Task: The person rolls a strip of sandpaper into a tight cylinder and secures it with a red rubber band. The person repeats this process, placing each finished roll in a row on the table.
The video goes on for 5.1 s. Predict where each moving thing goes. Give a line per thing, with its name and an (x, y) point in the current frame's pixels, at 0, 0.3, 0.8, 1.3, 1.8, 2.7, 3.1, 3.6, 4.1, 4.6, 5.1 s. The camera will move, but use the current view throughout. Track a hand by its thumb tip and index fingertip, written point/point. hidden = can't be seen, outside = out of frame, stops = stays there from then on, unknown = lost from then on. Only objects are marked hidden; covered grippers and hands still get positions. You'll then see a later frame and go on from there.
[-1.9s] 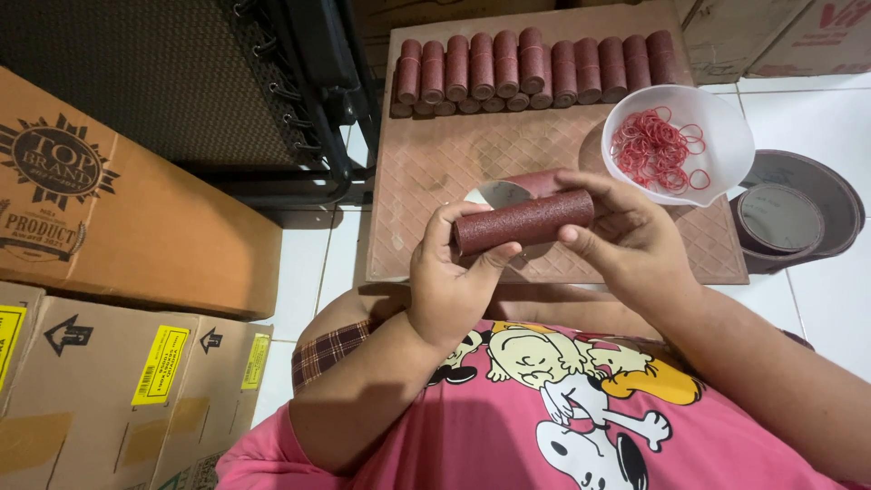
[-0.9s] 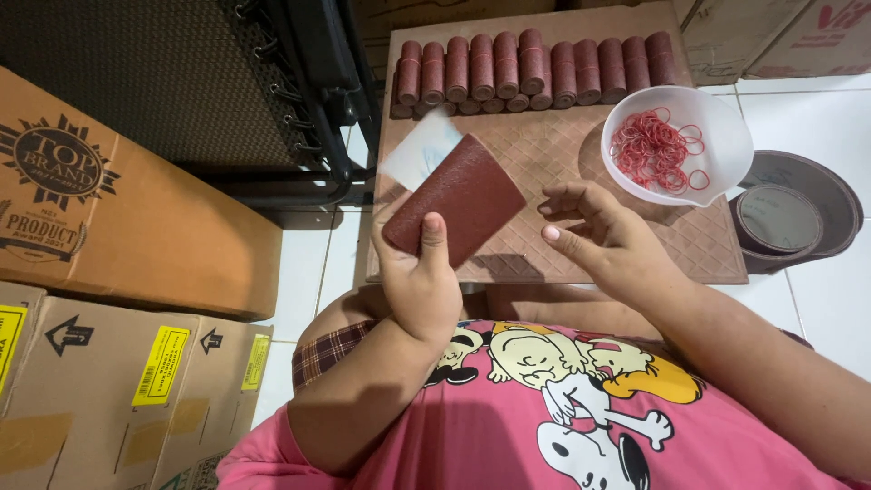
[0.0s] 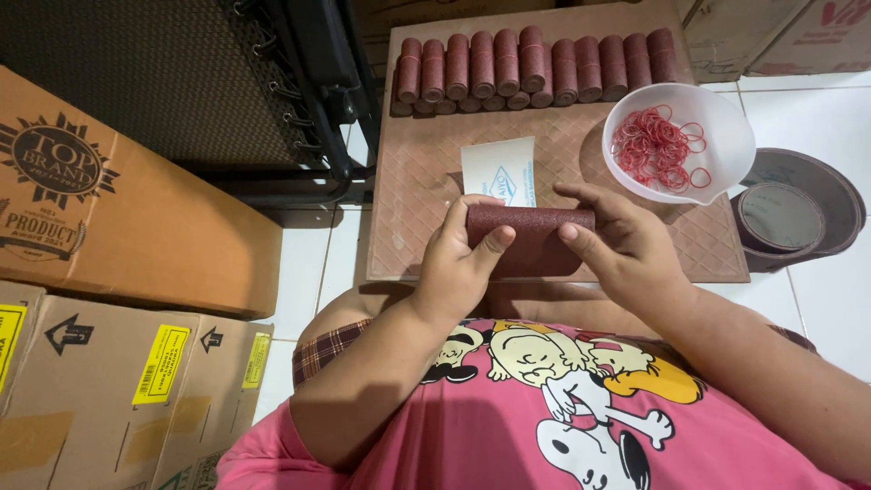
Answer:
maroon sandpaper roll: (529, 231) (532, 233) (534, 228) (535, 221) (536, 222) (546, 228) (540, 228) (537, 233) (542, 231) (551, 224) (549, 230)
left hand: (515, 230)/(503, 206) (516, 231)/(502, 210) (524, 236)/(496, 197) (525, 232)/(497, 190) (527, 235)/(499, 196) (557, 255)/(511, 193) (538, 247)/(501, 209) (535, 251)/(490, 204) (528, 241)/(507, 204) (544, 254)/(511, 194) (539, 259)/(505, 204)
right hand: (562, 233)/(557, 190) (553, 245)/(559, 193) (550, 244)/(564, 176) (551, 236)/(557, 181) (556, 238)/(564, 162) (573, 226)/(578, 188) (560, 246)/(572, 191) (548, 248)/(560, 204) (560, 240)/(571, 182) (575, 229)/(588, 172) (573, 242)/(591, 167)

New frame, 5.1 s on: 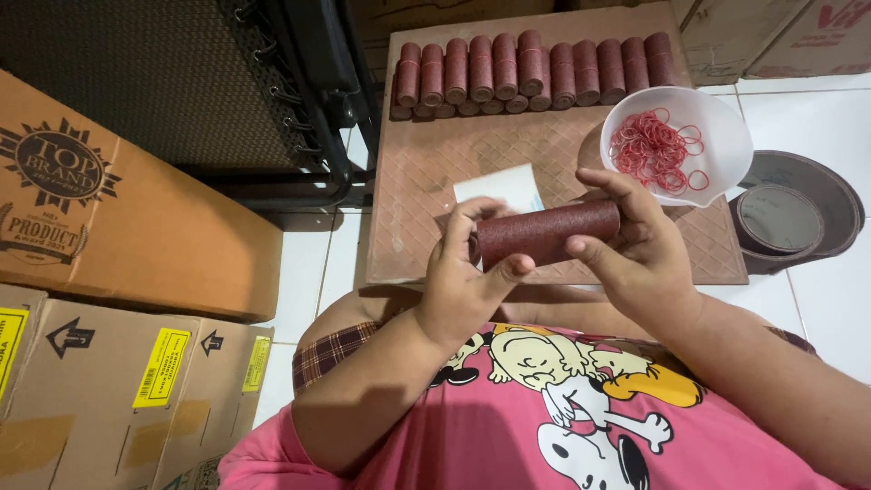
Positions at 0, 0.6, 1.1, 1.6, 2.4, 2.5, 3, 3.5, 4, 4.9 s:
left hand: (537, 262)/(503, 206) (520, 249)/(495, 208) (532, 268)/(498, 204) (539, 258)/(510, 206) (535, 250)/(504, 203) (535, 253)/(507, 205) (541, 253)/(510, 207) (544, 249)/(522, 210) (545, 253)/(519, 205) (527, 245)/(509, 196)
right hand: (570, 245)/(588, 169) (559, 255)/(564, 166) (573, 237)/(581, 178) (573, 248)/(595, 173) (570, 247)/(588, 156) (551, 262)/(582, 155) (554, 258)/(575, 173) (556, 258)/(577, 179) (555, 254)/(583, 177) (585, 223)/(590, 174)

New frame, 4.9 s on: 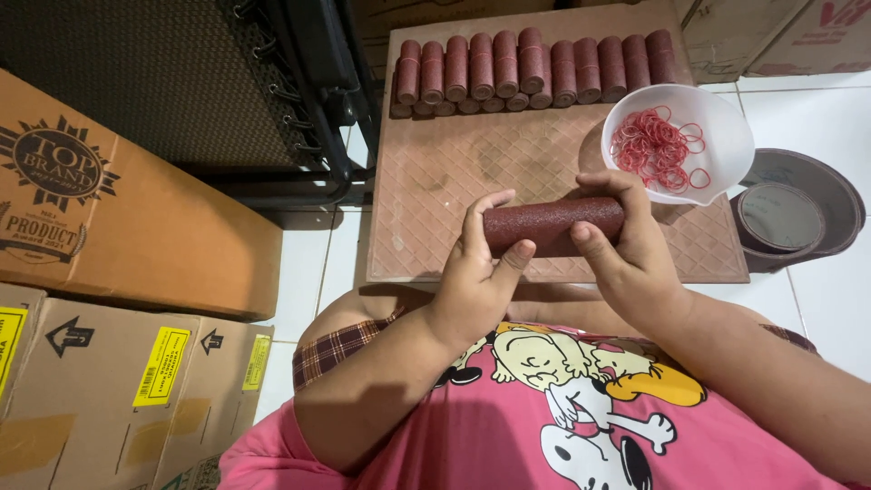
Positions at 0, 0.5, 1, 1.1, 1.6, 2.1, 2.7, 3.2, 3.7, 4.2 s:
maroon sandpaper roll: (553, 226) (547, 227) (548, 230) (549, 229) (540, 231) (538, 227) (540, 238) (530, 241) (514, 231) (517, 230)
left hand: (529, 244)/(511, 194) (540, 246)/(509, 202) (536, 242)/(506, 202) (535, 242)/(505, 207) (536, 238)/(514, 219) (536, 237)/(519, 214) (542, 242)/(542, 212) (533, 263)/(533, 225) (527, 247)/(513, 213) (529, 248)/(515, 211)
right hand: (587, 221)/(593, 172) (542, 272)/(570, 185) (558, 271)/(580, 190) (556, 257)/(576, 193) (557, 258)/(568, 186) (557, 249)/(568, 186) (544, 248)/(549, 218) (542, 251)/(542, 208) (690, 153)/(680, 153) (698, 151)/(685, 155)

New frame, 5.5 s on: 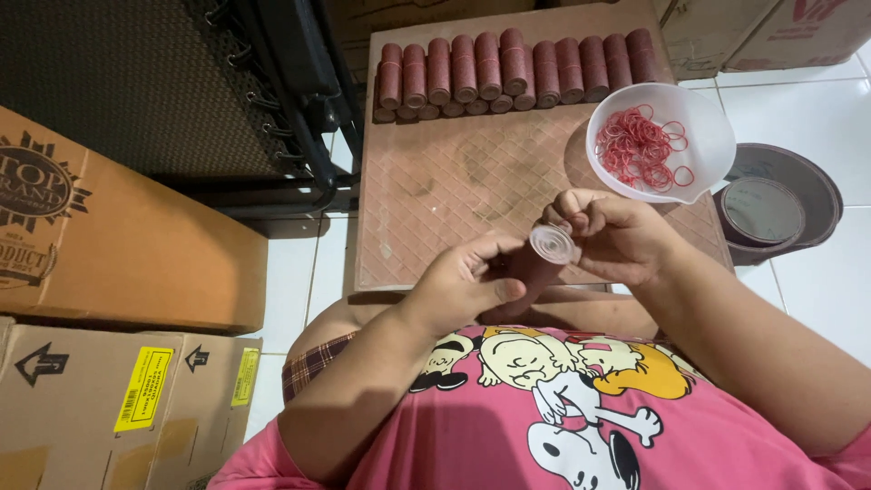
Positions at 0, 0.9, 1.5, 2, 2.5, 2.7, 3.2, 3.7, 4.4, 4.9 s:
maroon sandpaper roll: (528, 272) (515, 244) (513, 242) (508, 242) (508, 237) (499, 235) (484, 228) (482, 225) (508, 245) (524, 264)
red rubber band: (561, 226) (521, 244) (503, 245) (496, 248) (513, 261) (504, 255) (490, 259) (513, 231) (576, 236) (534, 264)
left hand: (527, 289)/(532, 252) (515, 262)/(513, 224) (520, 262)/(509, 215) (516, 264)/(502, 217) (508, 256)/(510, 221) (497, 254)/(497, 216) (480, 239)/(478, 220) (483, 241)/(473, 212) (510, 268)/(499, 226) (514, 281)/(509, 242)
right hand: (587, 233)/(586, 221) (526, 292)/(509, 218) (526, 283)/(520, 207) (542, 253)/(560, 250) (528, 269)/(553, 274) (540, 243)/(539, 220) (538, 319)/(527, 307) (620, 210)/(604, 137) (572, 269)/(611, 137) (522, 305)/(569, 178)

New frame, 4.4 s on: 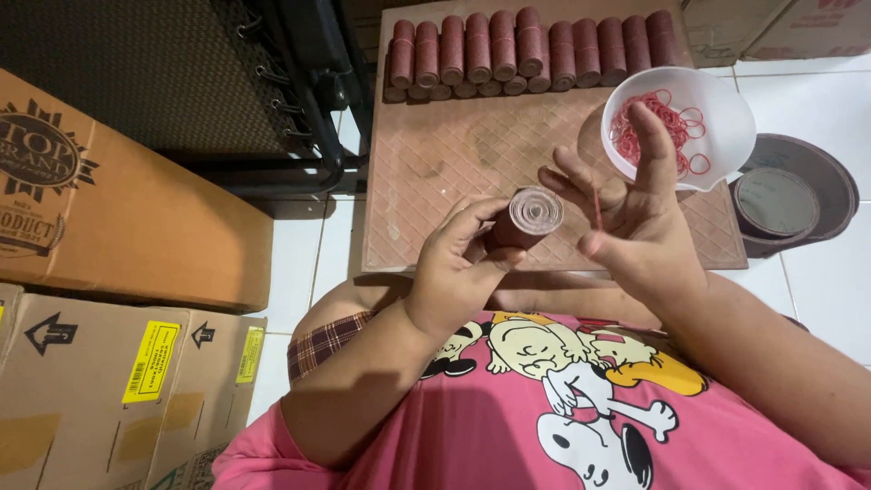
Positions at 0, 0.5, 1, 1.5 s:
maroon sandpaper roll: (521, 225) (536, 245) (537, 245) (530, 217)
red rubber band: (593, 215) (549, 243) (531, 245) (513, 230)
left hand: (523, 248)/(513, 204) (525, 263)/(521, 223) (514, 268)/(528, 214) (525, 244)/(519, 205)
right hand: (588, 248)/(634, 113) (535, 285)/(590, 153) (532, 272)/(553, 180) (564, 230)/(575, 156)

